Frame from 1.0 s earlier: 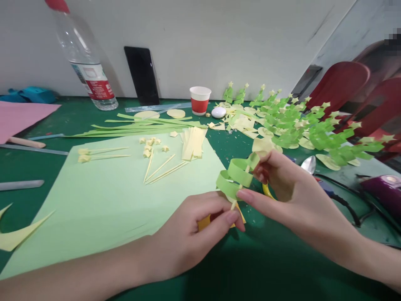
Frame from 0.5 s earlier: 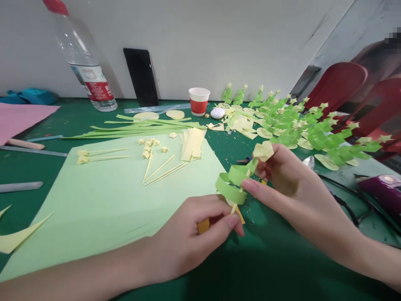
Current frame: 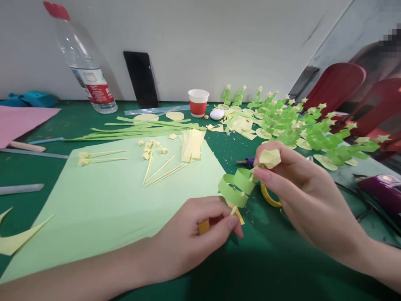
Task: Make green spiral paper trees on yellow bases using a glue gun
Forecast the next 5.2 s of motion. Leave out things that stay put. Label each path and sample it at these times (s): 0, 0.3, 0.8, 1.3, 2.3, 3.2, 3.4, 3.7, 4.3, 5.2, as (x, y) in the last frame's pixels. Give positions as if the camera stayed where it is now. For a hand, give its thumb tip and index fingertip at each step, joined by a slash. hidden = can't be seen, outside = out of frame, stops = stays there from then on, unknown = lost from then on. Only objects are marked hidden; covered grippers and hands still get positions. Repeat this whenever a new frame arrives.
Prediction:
green spiral paper tree with yellow star: (243, 182) (242, 182) (240, 181) (240, 180) (243, 182) (270, 160) (277, 157) (278, 154) (285, 147) (304, 139)
left hand: (233, 219)/(237, 249) (234, 220)/(239, 247) (233, 214)/(237, 243) (232, 216)/(238, 246) (234, 218)/(240, 245) (243, 237)/(247, 262) (229, 190)/(212, 219) (177, 109)/(176, 106) (176, 110)/(176, 108) (176, 115)/(175, 110)
right hand: (252, 168)/(262, 174) (252, 167)/(260, 174) (240, 179)/(244, 185) (239, 177)/(244, 184) (251, 181)/(253, 164) (281, 142)/(281, 154) (286, 136)/(283, 142) (286, 136)/(283, 145) (293, 127)/(288, 137) (314, 116)/(303, 132)

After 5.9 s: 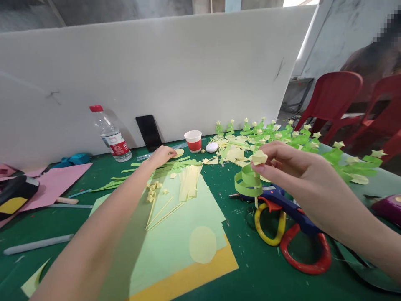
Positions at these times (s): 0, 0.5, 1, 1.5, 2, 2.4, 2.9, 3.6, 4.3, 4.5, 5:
green spiral paper tree with yellow star: (250, 179) (250, 185) (240, 206) (218, 219) (278, 146) (296, 133) (294, 136) (287, 140) (244, 188) (227, 209) (211, 218)
pale yellow paper disc: (203, 244) (203, 244) (209, 253) (206, 277) (205, 267) stops
pale yellow paper disc: hidden (193, 178) (200, 196) stops
left hand: (178, 156)/(178, 153) (195, 189)/(193, 193) (201, 268)/(213, 261) (230, 269)/(222, 238) (227, 244)/(222, 278) (238, 172)/(227, 189) (223, 167)/(221, 164) (220, 146)/(218, 143) (241, 188)/(238, 174) (230, 201)/(226, 196) (214, 208)/(214, 200)
right hand: (253, 165)/(255, 174) (248, 169)/(255, 177) (236, 189)/(244, 195) (220, 200)/(228, 205) (296, 122)/(307, 134) (317, 108)/(327, 116) (313, 109)/(324, 122) (300, 115)/(316, 128) (239, 175)/(244, 179) (225, 198)/(233, 202) (210, 215)/(210, 215)

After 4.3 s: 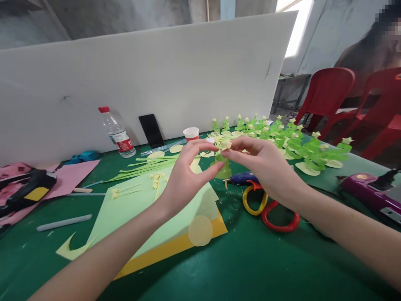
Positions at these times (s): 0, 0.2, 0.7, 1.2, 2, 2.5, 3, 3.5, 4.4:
green spiral paper tree with yellow star: (224, 162) (212, 178) (201, 186) (204, 182) (232, 145) (227, 157) (209, 183) (196, 199) (196, 205)
left hand: (222, 162)/(220, 153) (214, 173)/(212, 171) (204, 180)/(204, 175) (197, 173)/(206, 169) (218, 152)/(214, 157) (210, 141)/(213, 144) (207, 177)/(206, 174) (200, 191)/(202, 196) (199, 194)/(198, 200)
right hand: (219, 152)/(224, 157) (209, 169)/(215, 172) (199, 180)/(200, 184) (203, 177)/(208, 177) (234, 136)/(236, 138) (226, 150)/(230, 151) (208, 176)/(209, 177) (196, 189)/(196, 191) (200, 195)/(203, 199)

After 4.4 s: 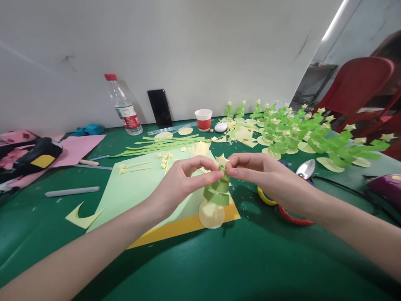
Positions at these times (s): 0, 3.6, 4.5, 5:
green spiral paper tree with yellow star: (218, 186) (207, 169) (205, 192) (214, 201)
left hand: (223, 174)/(220, 180) (205, 156)/(201, 163) (200, 184)/(196, 191) (211, 195)/(209, 200)

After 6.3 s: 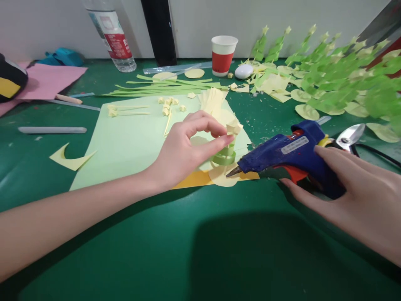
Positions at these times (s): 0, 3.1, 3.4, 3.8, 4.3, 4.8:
green spiral paper tree with yellow star: (226, 149) (235, 151) stops
blue hot glue gun: (297, 155) (338, 129) (342, 129) (351, 130) stops
left hand: (232, 138)/(225, 146) (231, 139)/(221, 150) (231, 142)/(224, 151) (233, 146)/(227, 153) (236, 145)/(228, 152) (236, 144)/(228, 153)
right hand: (289, 182)/(299, 163) (311, 140)/(352, 153) unknown

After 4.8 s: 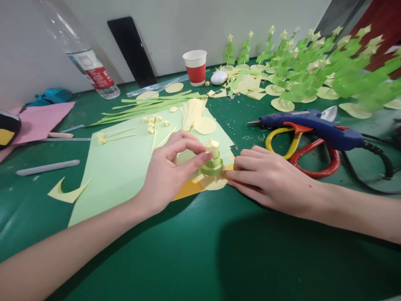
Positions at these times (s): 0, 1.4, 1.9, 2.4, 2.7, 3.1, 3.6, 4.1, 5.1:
right hand: (230, 181)/(227, 182) (230, 179)/(227, 184) (246, 163)/(250, 176) (242, 157)/(232, 159) (240, 155)/(240, 161) (252, 149)/(248, 154) (240, 155)/(239, 161) (250, 156)/(248, 165) (244, 155)/(244, 164)

